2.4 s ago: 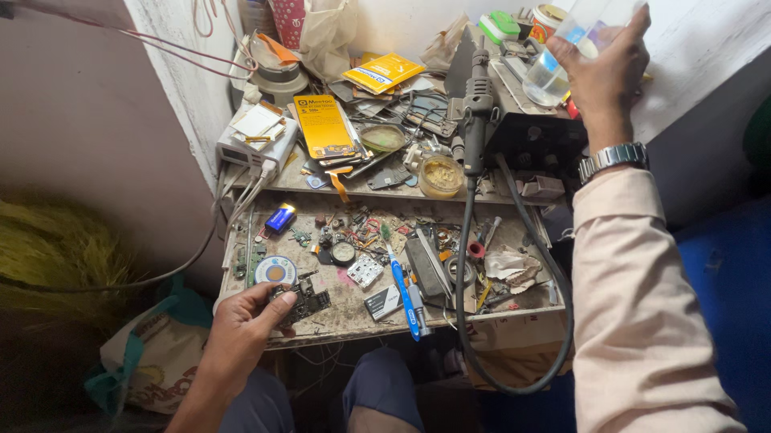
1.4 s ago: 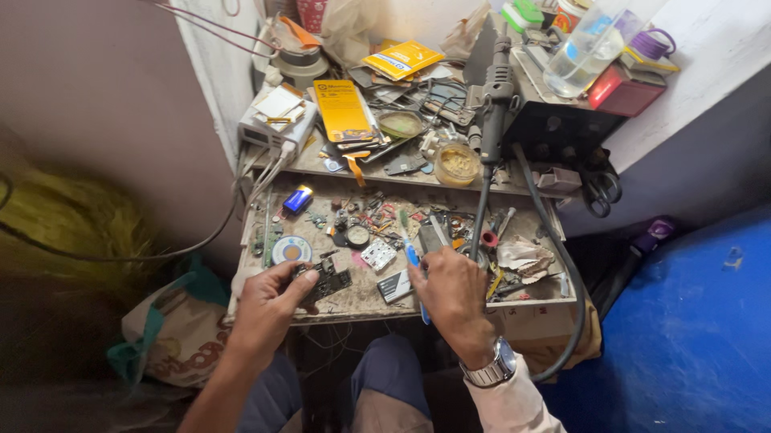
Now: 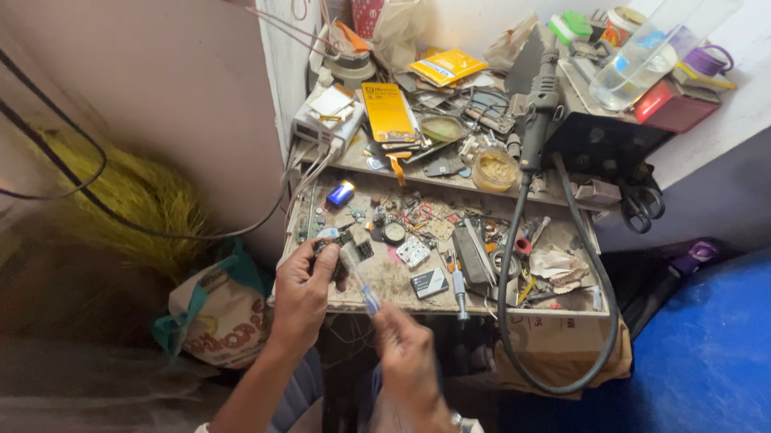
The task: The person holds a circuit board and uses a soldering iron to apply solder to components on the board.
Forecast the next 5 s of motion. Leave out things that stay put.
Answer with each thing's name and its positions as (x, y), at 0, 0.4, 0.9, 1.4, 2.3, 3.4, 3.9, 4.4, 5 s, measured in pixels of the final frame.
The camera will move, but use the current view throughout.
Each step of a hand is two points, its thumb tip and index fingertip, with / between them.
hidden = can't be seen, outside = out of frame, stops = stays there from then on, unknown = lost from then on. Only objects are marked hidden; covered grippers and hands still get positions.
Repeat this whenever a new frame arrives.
small dark circuit board: (342, 253) (341, 253) (338, 257) (346, 249) (348, 256) (351, 253) (348, 253) (336, 268) (344, 312)
blue and white toothbrush: (366, 292) (362, 294) (383, 284) (362, 303) (386, 291) (382, 298) (373, 304) (437, 305) (401, 296)
left hand: (334, 246)/(346, 248) (329, 249)/(343, 249) (327, 252)/(341, 252) (330, 248)/(343, 247) (340, 250)/(351, 248) (339, 251)/(350, 249) (335, 249)/(347, 245) (322, 259)/(334, 264) (337, 299)/(348, 304)
right hand: (379, 315)/(371, 302) (377, 316)/(371, 305) (381, 309)/(374, 303) (379, 316)/(371, 306) (389, 315)/(383, 301) (389, 319)/(381, 307) (387, 322)/(377, 311) (444, 325)/(420, 310) (380, 329)/(374, 329)

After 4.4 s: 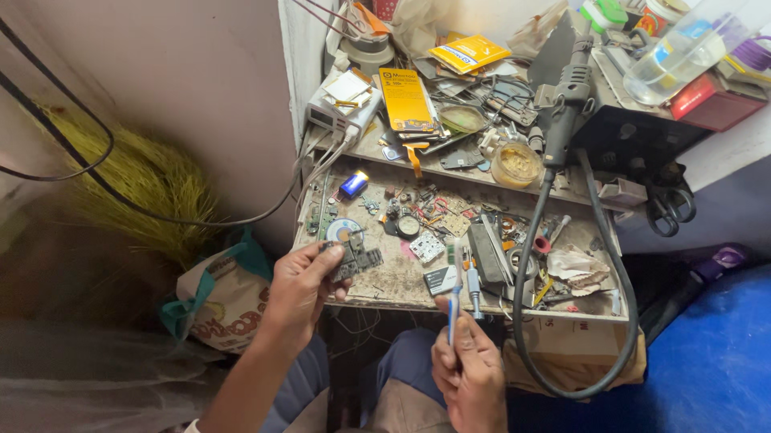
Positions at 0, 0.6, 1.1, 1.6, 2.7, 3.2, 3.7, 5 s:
small dark circuit board: (353, 259) (358, 304) (358, 301) (362, 294) (367, 291) (395, 262) (387, 262) (387, 262)
blue and white toothbrush: (454, 301) (416, 290) (415, 287) (417, 281) (420, 279) (440, 256) (427, 260) (447, 253)
left hand: (338, 248)/(350, 254) (352, 291)/(364, 296) (353, 288)/(366, 293) (355, 280)/(366, 287) (360, 279)/(372, 284) (344, 270)/(344, 248) (370, 282)/(372, 259) (375, 286)/(370, 228)
right hand: (462, 322)/(437, 305) (395, 322)/(389, 322) (397, 320)/(390, 320) (398, 309)/(389, 313) (400, 307)/(391, 311) (422, 277)/(415, 283) (417, 276)/(423, 282) (458, 287)/(461, 267)

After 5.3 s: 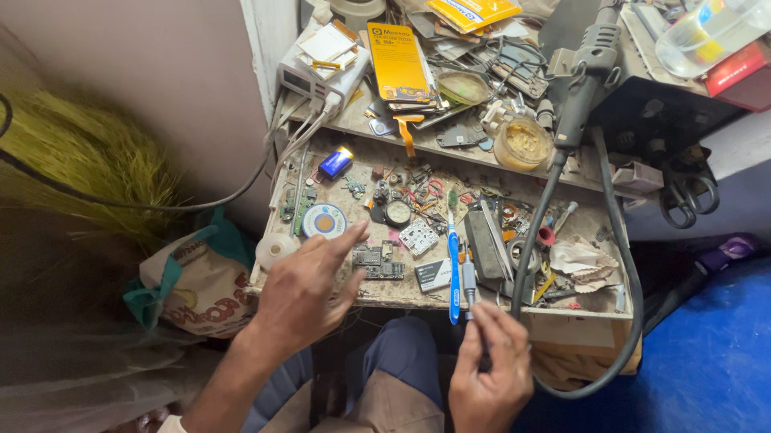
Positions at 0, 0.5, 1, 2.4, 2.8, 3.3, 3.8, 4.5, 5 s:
metal tweezers: (495, 235) (495, 235) (495, 235) (443, 248) (441, 263) (433, 268) stops
left hand: (363, 275)/(360, 215) (346, 268)/(353, 238) (350, 271)/(363, 248) (366, 278)/(363, 232) (365, 278)/(362, 241) (365, 279)/(362, 237) stops
right hand: (473, 324)/(479, 306) (451, 342)/(455, 329) (494, 321)/(499, 308) (441, 281)/(428, 257) (407, 274)/(421, 257) (399, 274)/(406, 266) (396, 275)/(403, 268) stops

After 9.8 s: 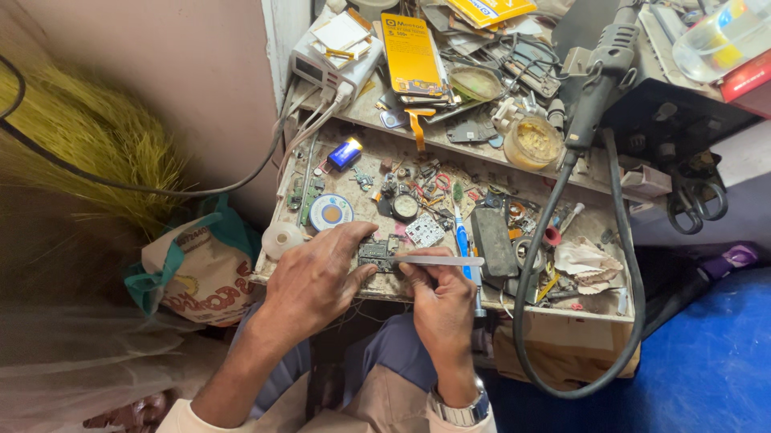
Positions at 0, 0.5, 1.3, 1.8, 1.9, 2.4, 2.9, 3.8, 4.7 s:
metal tweezers: (437, 260) (438, 260) (445, 263) (442, 262) (441, 262) (436, 261) (437, 261) (434, 259) (466, 272)
right hand: (401, 264)/(404, 258) (404, 268)/(405, 259) (408, 268)/(411, 261) (406, 267)/(409, 261) (406, 267)/(409, 260) (402, 266)/(407, 260) (403, 266)/(406, 259) (400, 263)/(403, 254) (423, 270)/(440, 264)

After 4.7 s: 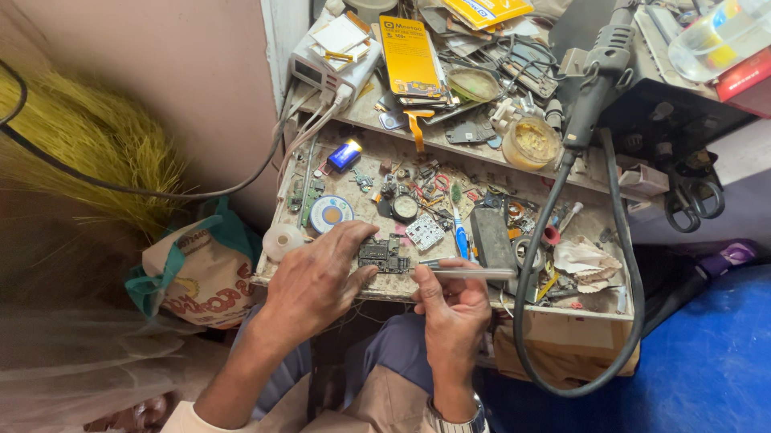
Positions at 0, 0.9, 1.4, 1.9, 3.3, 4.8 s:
metal tweezers: (466, 273) (416, 316) (413, 316) (411, 311) (409, 303) (413, 308)
right hand: (423, 272)/(440, 265) (403, 293)/(411, 281) (400, 296)/(406, 282) stops

